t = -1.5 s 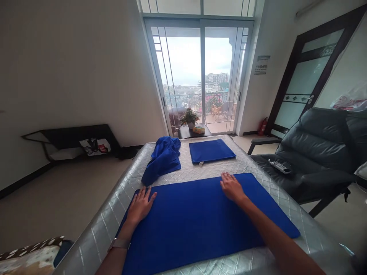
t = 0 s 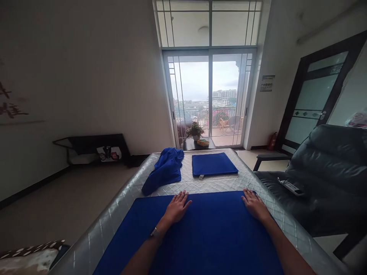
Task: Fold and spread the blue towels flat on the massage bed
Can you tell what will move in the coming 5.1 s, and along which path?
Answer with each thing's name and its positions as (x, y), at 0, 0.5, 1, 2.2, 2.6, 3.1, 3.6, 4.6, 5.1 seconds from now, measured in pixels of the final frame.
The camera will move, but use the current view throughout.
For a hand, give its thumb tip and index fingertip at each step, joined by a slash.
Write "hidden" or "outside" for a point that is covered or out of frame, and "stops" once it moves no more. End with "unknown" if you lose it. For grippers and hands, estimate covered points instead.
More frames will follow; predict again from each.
large blue towel: (194, 233) (200, 234) (196, 234) (202, 233) (201, 233) (199, 234) (196, 235) (201, 231) (201, 231)
left hand: (190, 202)/(188, 192) (151, 202)/(149, 193) (150, 202)/(148, 194) (179, 205)/(176, 195) (191, 204)/(188, 194) (149, 203)/(145, 195) (158, 207)/(158, 197) (187, 203)/(183, 193) (165, 203)/(162, 195)
right hand: (243, 198)/(244, 189) (244, 197)/(244, 189) (237, 195)/(237, 187) (248, 200)/(249, 191) (248, 199)/(249, 191) (248, 199)/(249, 190) (210, 200)/(211, 190) (246, 198)/(248, 190) (247, 198)/(249, 189)

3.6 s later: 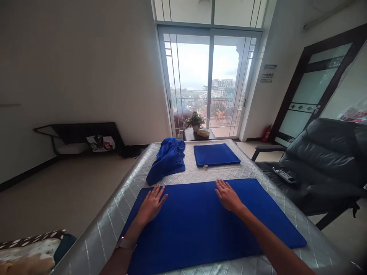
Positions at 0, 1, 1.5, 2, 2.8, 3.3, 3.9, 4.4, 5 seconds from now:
left hand: (166, 197)/(164, 187) (196, 192)/(190, 183) (172, 193)/(168, 185) (156, 194)/(149, 187) (154, 195)/(149, 188) (208, 202)/(206, 190) (153, 210)/(146, 199) (152, 211)/(146, 200) (173, 213)/(165, 199)
right hand: (217, 189)/(217, 180) (249, 186)/(250, 179) (250, 186)/(251, 179) (214, 193)/(213, 184) (249, 187)/(250, 179) (250, 187)/(251, 179) (246, 187)/(246, 179) (209, 205)/(211, 193) (261, 204)/(263, 193)

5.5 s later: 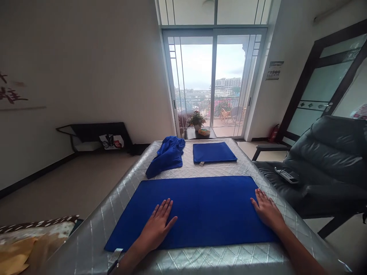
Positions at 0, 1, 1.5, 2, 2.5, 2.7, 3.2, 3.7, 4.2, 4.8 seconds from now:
left hand: (173, 219)/(171, 202) (139, 230)/(140, 214) (174, 220)/(171, 203) (163, 218)/(160, 202) (141, 222)/(141, 205) (140, 223)/(138, 205) (198, 189)/(195, 180) (167, 187)/(165, 180) (152, 187)/(151, 181) (153, 185)/(149, 179)
right hand: (252, 201)/(256, 191) (227, 220)/(229, 205) (259, 218)/(261, 204) (260, 219)/(262, 205) (223, 196)/(224, 187) (197, 187)/(200, 180) (197, 188)/(198, 179) (208, 186)/(209, 178) (244, 184)/(246, 178) (244, 182)/(245, 176)

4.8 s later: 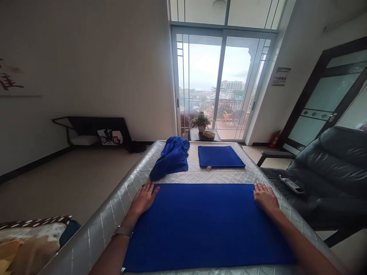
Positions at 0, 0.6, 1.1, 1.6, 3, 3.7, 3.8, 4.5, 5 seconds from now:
left hand: (157, 189)/(153, 182) (157, 190)/(153, 183) (157, 191)/(152, 183) (201, 193)/(197, 183) (160, 190)/(156, 182) (204, 195)/(200, 185) (213, 197)/(208, 187) (163, 189)/(155, 182) (162, 189)/(156, 182)
right hand: (255, 192)/(255, 184) (208, 195)/(210, 186) (250, 193)/(252, 185) (250, 192)/(252, 185) (236, 192)/(238, 184) (253, 192)/(255, 184) (253, 192)/(255, 184) (251, 189)/(253, 183) (203, 195)/(206, 186)

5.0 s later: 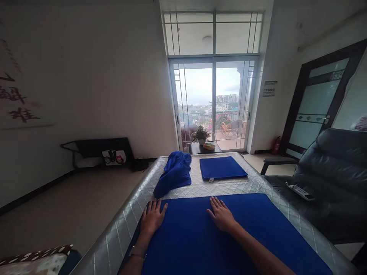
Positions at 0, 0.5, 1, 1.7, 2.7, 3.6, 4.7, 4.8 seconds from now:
left hand: (166, 205)/(160, 198) (165, 206)/(159, 199) (213, 206)/(208, 196) (164, 204)/(157, 198) (163, 205)/(157, 198) (165, 219)/(159, 209) (160, 222)/(153, 207) (184, 231)/(180, 212)
right hand: (207, 208)/(210, 198) (256, 201)/(258, 193) (257, 200)/(259, 192) (258, 199)/(260, 192) (261, 201)/(263, 194) (261, 201)/(263, 194) (269, 244)/(269, 226) (271, 245)/(270, 227)

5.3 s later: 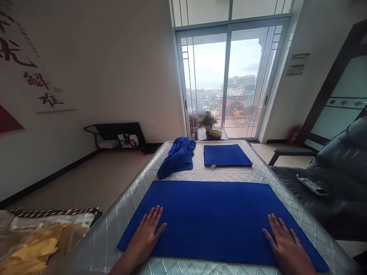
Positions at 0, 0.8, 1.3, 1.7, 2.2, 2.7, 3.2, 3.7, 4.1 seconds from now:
large blue towel: (215, 218) (208, 217) (210, 218) (214, 218) (215, 216) (212, 217) (214, 217) (210, 219) (213, 218)
left hand: (164, 227)/(163, 209) (146, 233)/(141, 215) (145, 232)/(140, 214) (174, 212)/(169, 200) (191, 188)/(188, 180) (165, 185)/(163, 179) (165, 185)/(163, 179) (165, 186)/(163, 179) (167, 183)/(162, 178)
right hand: (270, 241)/(261, 229) (271, 226)/(271, 213) (207, 192)/(210, 183) (242, 190)/(246, 182) (242, 190)/(245, 182) (257, 189)/(260, 182) (213, 189)/(215, 182) (244, 192)/(246, 184) (260, 192)/(263, 184)

